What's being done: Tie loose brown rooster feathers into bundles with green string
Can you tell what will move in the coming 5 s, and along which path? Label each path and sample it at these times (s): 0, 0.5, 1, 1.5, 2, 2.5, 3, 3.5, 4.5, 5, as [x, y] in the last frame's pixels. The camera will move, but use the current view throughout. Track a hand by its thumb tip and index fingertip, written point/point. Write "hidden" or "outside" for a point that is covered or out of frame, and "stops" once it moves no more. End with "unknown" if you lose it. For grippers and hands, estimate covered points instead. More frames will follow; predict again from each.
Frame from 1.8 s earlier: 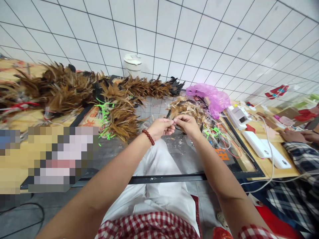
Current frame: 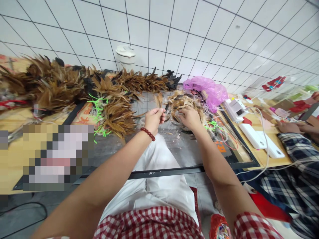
small bunch of brown rooster feathers: [159, 102] [160, 102] [166, 105] [160, 103] [159, 101] [174, 109] [177, 107] [156, 100] [160, 101] [171, 107]
left hand: [164, 109]/[165, 112] [164, 109]/[166, 112] [168, 112]/[169, 116] [163, 110]/[165, 113] [162, 108]/[165, 111] [171, 115]/[172, 119] [175, 117]/[174, 119] [162, 106]/[162, 108] [164, 109]/[166, 111] [172, 115]/[171, 118]
right hand: [180, 114]/[179, 113] [184, 109]/[186, 110] [184, 112]/[182, 109] [174, 120]/[169, 103] [174, 113]/[178, 118] [171, 114]/[173, 117] [183, 105]/[183, 107] [179, 116]/[179, 119] [180, 109]/[176, 109] [174, 116]/[169, 116]

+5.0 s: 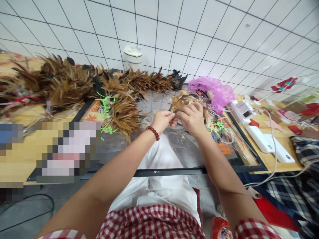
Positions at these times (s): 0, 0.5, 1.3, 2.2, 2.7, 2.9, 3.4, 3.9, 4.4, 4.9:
small bunch of brown rooster feathers: [176, 106] [171, 102] [179, 105] [170, 101] [175, 105] [177, 108] [182, 109] [184, 111] [170, 101] [165, 100]
left hand: [177, 114]/[176, 117] [173, 110]/[174, 113] [177, 114]/[177, 118] [171, 111]/[173, 112] [175, 115]/[176, 118] [177, 119]/[176, 123] [186, 121]/[182, 125] [185, 122]/[182, 126] [174, 109]/[174, 113] [170, 108]/[171, 111]
right hand: [179, 115]/[174, 115] [188, 116]/[185, 115] [179, 114]/[180, 115] [182, 119]/[179, 120] [180, 116]/[177, 116] [180, 115]/[177, 116] [181, 119]/[182, 123] [181, 114]/[184, 119] [190, 115]/[190, 114] [196, 105]/[197, 101]

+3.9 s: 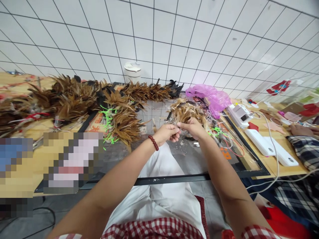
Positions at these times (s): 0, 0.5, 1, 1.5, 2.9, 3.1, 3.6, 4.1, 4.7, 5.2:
small bunch of brown rooster feathers: [180, 119] [167, 110] [162, 109] [160, 108] [179, 115] [176, 112] [169, 110] [160, 107] stops
left hand: [182, 128]/[180, 133] [171, 117]/[171, 121] [168, 116]/[168, 119] [166, 115]/[167, 118] [180, 126]/[178, 130] [179, 124]/[178, 127] [173, 118]/[173, 122] [166, 115]/[166, 118] stops
right hand: [178, 122]/[181, 126] [187, 121]/[187, 120] [192, 112]/[193, 108] [195, 118]/[195, 118] [181, 121]/[183, 123] [189, 113]/[188, 111] [195, 119]/[190, 113] [195, 119]/[191, 116] [191, 115]/[192, 118] [196, 111]/[197, 112]

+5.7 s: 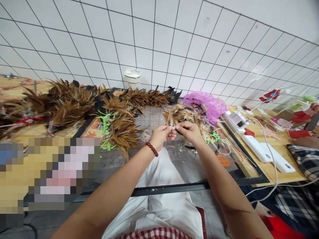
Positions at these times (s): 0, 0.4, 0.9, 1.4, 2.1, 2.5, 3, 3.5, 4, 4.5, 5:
small bunch of brown rooster feathers: [170, 118] [175, 120] [180, 122] [161, 114] [161, 115] [164, 116] [171, 120] [171, 118] [173, 118] [176, 121] [177, 122]
left hand: [173, 127]/[175, 130] [178, 131]/[176, 136] [182, 134]/[180, 138] [167, 121]/[167, 126] [169, 122]/[168, 127] [170, 124]/[170, 128] [176, 127]/[175, 131] [175, 128]/[175, 132] [176, 127]/[176, 132] [177, 132]/[177, 135] [180, 132]/[177, 137]
right hand: [176, 128]/[175, 128] [177, 130]/[177, 132] [177, 129]/[180, 131] [188, 128]/[187, 128] [191, 127]/[189, 128] [195, 116]/[197, 120] [180, 122]/[181, 123] [176, 125]/[176, 126] [179, 127]/[182, 130] [175, 127]/[180, 131] [176, 132]/[176, 134]

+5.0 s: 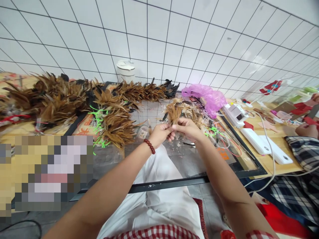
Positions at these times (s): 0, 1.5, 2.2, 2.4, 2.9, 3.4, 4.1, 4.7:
small bunch of brown rooster feathers: [174, 116] [172, 115] [166, 108] [163, 109] [162, 112] [158, 111] [160, 110] [165, 112]
left hand: [177, 127]/[174, 132] [175, 126]/[174, 129] [168, 120]/[168, 122] [168, 119]/[169, 122] [168, 120]/[169, 125] [164, 119]/[165, 123] [165, 119]/[166, 123] [171, 121]/[171, 125]
right hand: [173, 127]/[173, 128] [186, 113]/[188, 116] [203, 110]/[205, 115] [205, 113]/[206, 116] [198, 111]/[196, 111] [188, 113]/[187, 112] [195, 111]/[193, 113] [172, 123]/[172, 122]

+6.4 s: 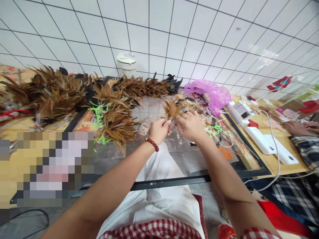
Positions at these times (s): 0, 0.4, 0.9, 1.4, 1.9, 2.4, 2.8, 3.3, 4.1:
right hand: [178, 123]/[179, 124] [190, 116]/[189, 117] [195, 119]/[195, 119] [190, 121]/[184, 117] [199, 112]/[205, 101] [191, 112]/[193, 115] [198, 112]/[199, 106] [185, 118]/[183, 121] [176, 121]/[175, 114]

